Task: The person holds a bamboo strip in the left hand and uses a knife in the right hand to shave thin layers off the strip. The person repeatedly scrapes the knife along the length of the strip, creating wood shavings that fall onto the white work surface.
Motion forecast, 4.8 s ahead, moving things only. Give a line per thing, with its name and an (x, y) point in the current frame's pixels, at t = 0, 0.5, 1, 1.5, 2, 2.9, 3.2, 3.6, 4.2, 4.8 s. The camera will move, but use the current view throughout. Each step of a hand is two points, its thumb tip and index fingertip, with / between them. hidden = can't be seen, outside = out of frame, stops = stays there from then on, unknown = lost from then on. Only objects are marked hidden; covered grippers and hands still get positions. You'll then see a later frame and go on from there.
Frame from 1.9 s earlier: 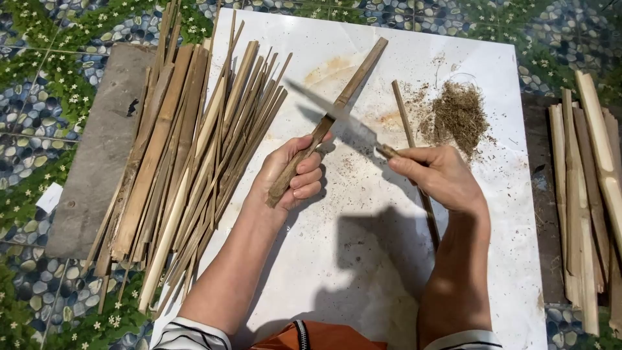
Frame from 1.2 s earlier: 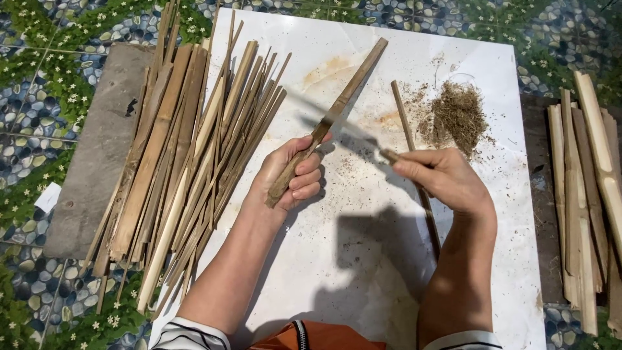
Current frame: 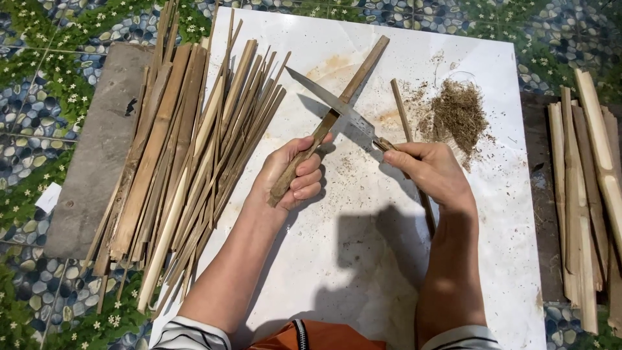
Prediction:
bamboo strip: (328, 120) (330, 121) (332, 121) (334, 122) (333, 127) (321, 192) stops
wooden-handled knife: (352, 119) (340, 140) (351, 116) (348, 134) (354, 122) (324, 203) (319, 208) (322, 206) (317, 203) (333, 180)
left hand: (311, 139)/(335, 137) (311, 135)/(321, 153) (314, 142)/(337, 141) (314, 138)/(335, 148) (314, 146)/(337, 147) (296, 227)/(314, 219) (295, 230)/(311, 220) (297, 230)/(315, 220) stops
right hand: (385, 153)/(381, 158) (381, 169)/(380, 169) (382, 150)/(382, 155) (381, 166)/(383, 167) (388, 156)/(387, 160) (358, 239)/(374, 246) (349, 245)/(370, 254) (348, 245)/(371, 248) (349, 243)/(363, 246) (366, 218)/(375, 231)

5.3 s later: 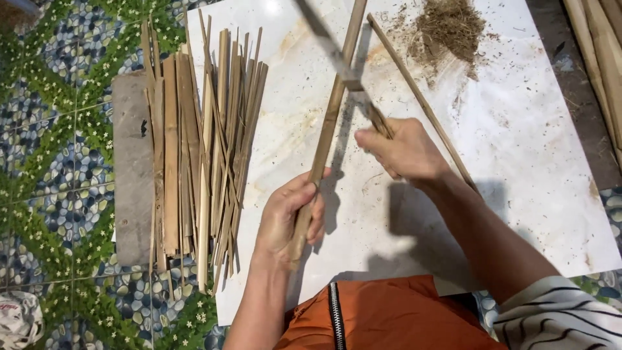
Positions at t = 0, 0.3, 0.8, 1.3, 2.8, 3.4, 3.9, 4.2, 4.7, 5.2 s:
bamboo strip: (328, 126) (349, 140) (324, 135) (322, 136) (327, 179) (320, 199) (315, 200) (316, 195) (316, 196) (313, 200)
wooden-handled knife: (352, 83) (371, 56) (343, 85) (354, 106) (357, 174) (376, 145) (346, 173) (354, 164) (357, 159) (370, 121)
left hand: (314, 188)/(329, 174) (344, 198)/(355, 181) (319, 147)/(342, 156) (316, 151)/(338, 149) (326, 183)/(331, 186) (324, 183)/(333, 186) (320, 181)/(331, 184) (320, 179)/(331, 181) stops
right hand: (357, 134)/(376, 156) (349, 122)/(369, 140) (345, 155)/(335, 147) (374, 188)/(367, 173) (395, 202)/(391, 193) (400, 175)/(406, 183) (381, 200)/(396, 206) (392, 190)/(404, 203) (393, 188)/(404, 194) (396, 143)/(405, 161)

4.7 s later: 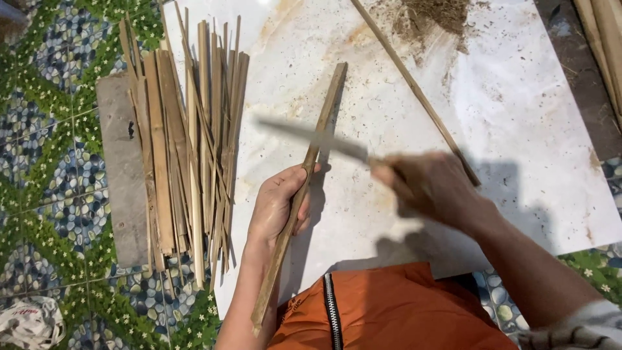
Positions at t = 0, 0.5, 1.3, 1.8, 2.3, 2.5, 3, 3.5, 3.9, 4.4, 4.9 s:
wooden-handled knife: (342, 147) (353, 106) (352, 116) (338, 149) (343, 128) (338, 151) (338, 150) (356, 105) (340, 137) (347, 138) (343, 158)
right hand: (379, 175)/(393, 179) (381, 128)/(393, 146) (380, 145)/(396, 146) (375, 169)/(402, 188) (376, 154)/(394, 162) (374, 170)/(396, 187) (376, 172)/(395, 180) (385, 143)/(402, 138) (382, 152)/(389, 162) (380, 161)/(393, 164) (384, 179)/(395, 178)

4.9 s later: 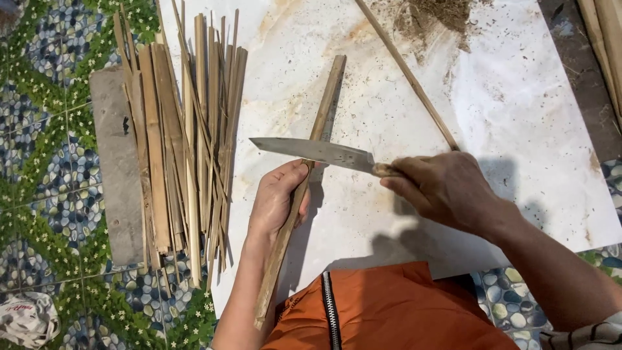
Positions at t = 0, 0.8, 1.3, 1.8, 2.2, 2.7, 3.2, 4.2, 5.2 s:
wooden-handled knife: (344, 157) (371, 91) (358, 148) (366, 92) (357, 128) (353, 133) (373, 79) (347, 135) (334, 164)
right hand: (385, 179)/(397, 179) (397, 118)/(414, 133) (397, 178)/(409, 176) (398, 120)/(417, 136) (393, 156)/(409, 166) (390, 162)/(409, 172) (399, 99)/(419, 113) (385, 168)/(394, 167) (371, 193)/(383, 193)

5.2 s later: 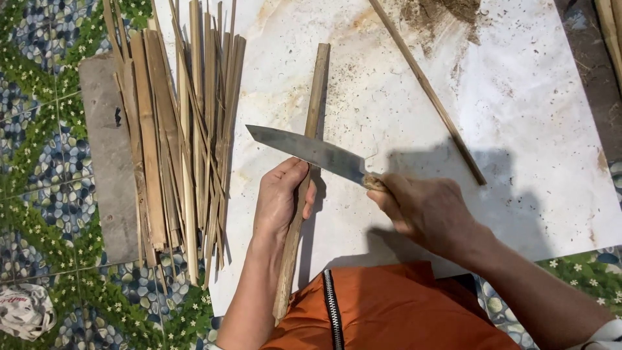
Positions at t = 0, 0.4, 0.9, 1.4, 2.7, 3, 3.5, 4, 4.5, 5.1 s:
wooden-handled knife: (336, 161) (329, 146) (339, 99) (338, 110) (320, 141) (312, 139) (329, 137) (336, 99) (336, 109) (319, 140)
left hand: (305, 166)/(315, 160) (302, 163)/(310, 150) (306, 166)/(315, 155) (307, 165)/(316, 153) (304, 163)/(313, 150) (302, 162)/(310, 149) (305, 166)/(314, 153) (306, 167)/(314, 155) (309, 167)/(315, 153) (301, 161)/(308, 148)
right hand: (375, 193)/(387, 192) (367, 173)/(378, 174) (367, 128)/(385, 137) (366, 141)/(385, 154) (358, 168)/(374, 175) (345, 169)/(363, 177) (367, 168)/(378, 169) (365, 121)/(381, 138) (366, 141)/(373, 150) (352, 166)/(366, 178)

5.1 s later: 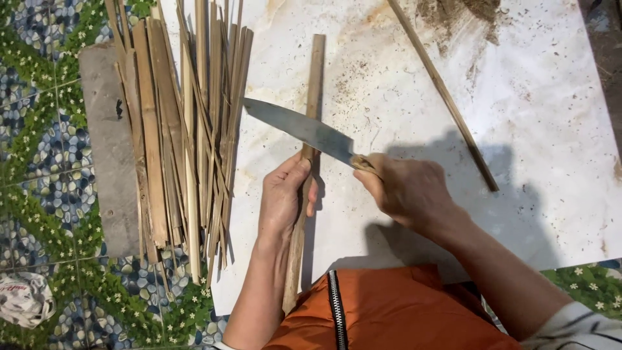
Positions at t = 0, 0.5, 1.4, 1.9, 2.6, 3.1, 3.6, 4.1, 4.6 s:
bamboo strip: (305, 170) (316, 177) (353, 176) (359, 172) (363, 170) (362, 167) (354, 169) (324, 188) (323, 190)
wooden-handled knife: (327, 140) (368, 75) (399, 66) (394, 69) (393, 68) (396, 67) (389, 68) (349, 182) (357, 170)
left hand: (308, 162)/(315, 148) (317, 175)/(330, 164) (341, 202)/(356, 204) (347, 188)/(362, 191) (361, 170)/(365, 196) (349, 198)/(365, 186) (338, 205)/(351, 199) (323, 193)/(328, 193) (326, 195)/(328, 176)
right hand: (361, 169)/(374, 181) (368, 134)/(369, 130) (360, 129)/(363, 145) (356, 153)/(372, 171) (366, 141)/(382, 171) (366, 137)/(383, 165) (367, 135)/(379, 152) (396, 219)/(383, 188) (398, 208)/(389, 185)

